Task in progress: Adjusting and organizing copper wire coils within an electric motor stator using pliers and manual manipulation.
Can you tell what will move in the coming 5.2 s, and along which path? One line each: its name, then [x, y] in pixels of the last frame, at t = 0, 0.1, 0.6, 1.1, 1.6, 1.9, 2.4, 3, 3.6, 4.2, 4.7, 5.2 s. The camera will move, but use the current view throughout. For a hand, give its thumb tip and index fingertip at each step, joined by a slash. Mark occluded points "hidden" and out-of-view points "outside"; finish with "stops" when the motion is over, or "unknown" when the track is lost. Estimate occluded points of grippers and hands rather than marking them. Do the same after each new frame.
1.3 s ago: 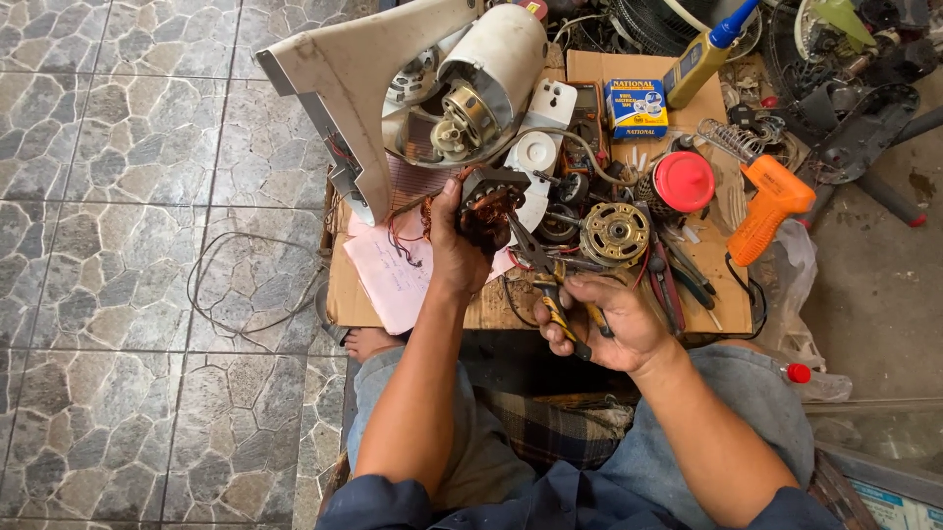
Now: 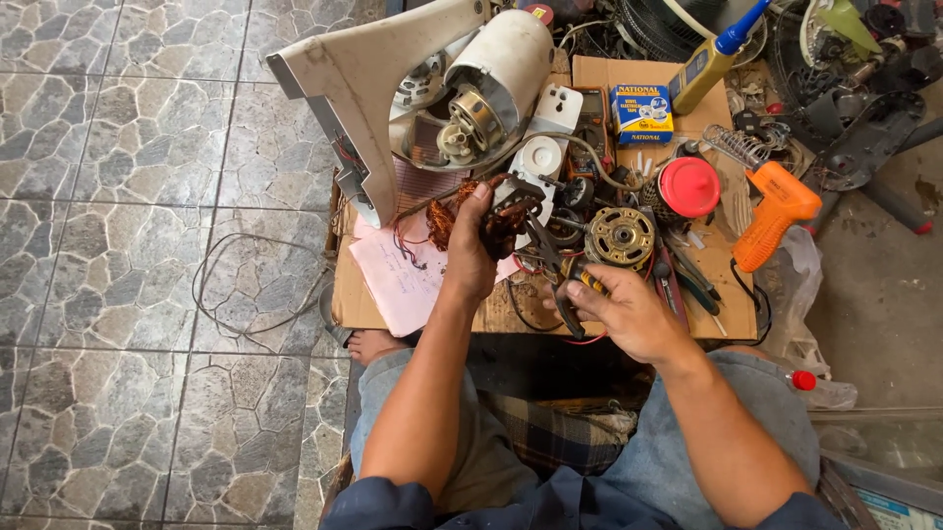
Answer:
motor stator with copper coils: [508, 215] [510, 215] [513, 211] [508, 212] [497, 206] [515, 213] [525, 217] [524, 216] [530, 218] [533, 218] [511, 218] [500, 217]
pliers with yellow and black handles: [563, 271] [561, 271] [540, 268] [571, 265] [550, 300] [545, 288] hidden hidden hidden hidden hidden hidden
left hand: [482, 188]/[504, 176] [489, 193]/[508, 182] [490, 186]/[511, 205] [479, 179]/[511, 185] [451, 172]/[511, 183] [472, 172]/[524, 193] [485, 178]/[529, 181] [492, 186]/[520, 172] [511, 200]/[527, 192] [511, 210]/[527, 194] [470, 205]/[514, 177] [451, 204]/[507, 180]
right hand: [558, 280]/[560, 303] [559, 277]/[561, 299] [536, 292]/[558, 289] [561, 285]/[565, 303] [551, 320]/[564, 301] [539, 296]/[548, 277] [524, 243]/[554, 213] [533, 244]/[534, 218] [544, 228]/[552, 228] [537, 245]/[535, 232] [546, 259]/[549, 231] [511, 266]/[499, 249]

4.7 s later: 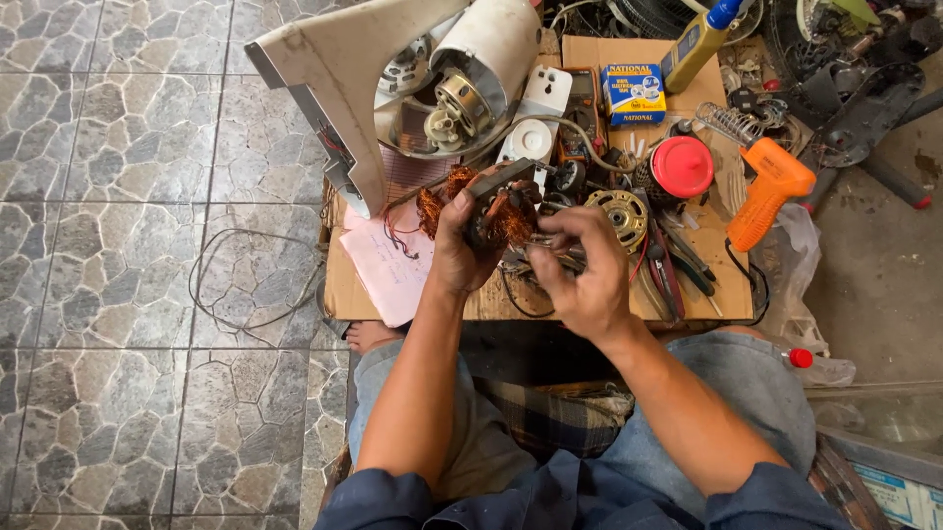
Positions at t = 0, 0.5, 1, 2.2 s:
left hand: [459, 195]/[503, 165] [440, 196]/[497, 169] [472, 205]/[514, 173] [468, 194]/[501, 174]
right hand: [536, 248]/[539, 220] [502, 257]/[489, 240] [493, 258]/[518, 241] [505, 236]/[506, 223]

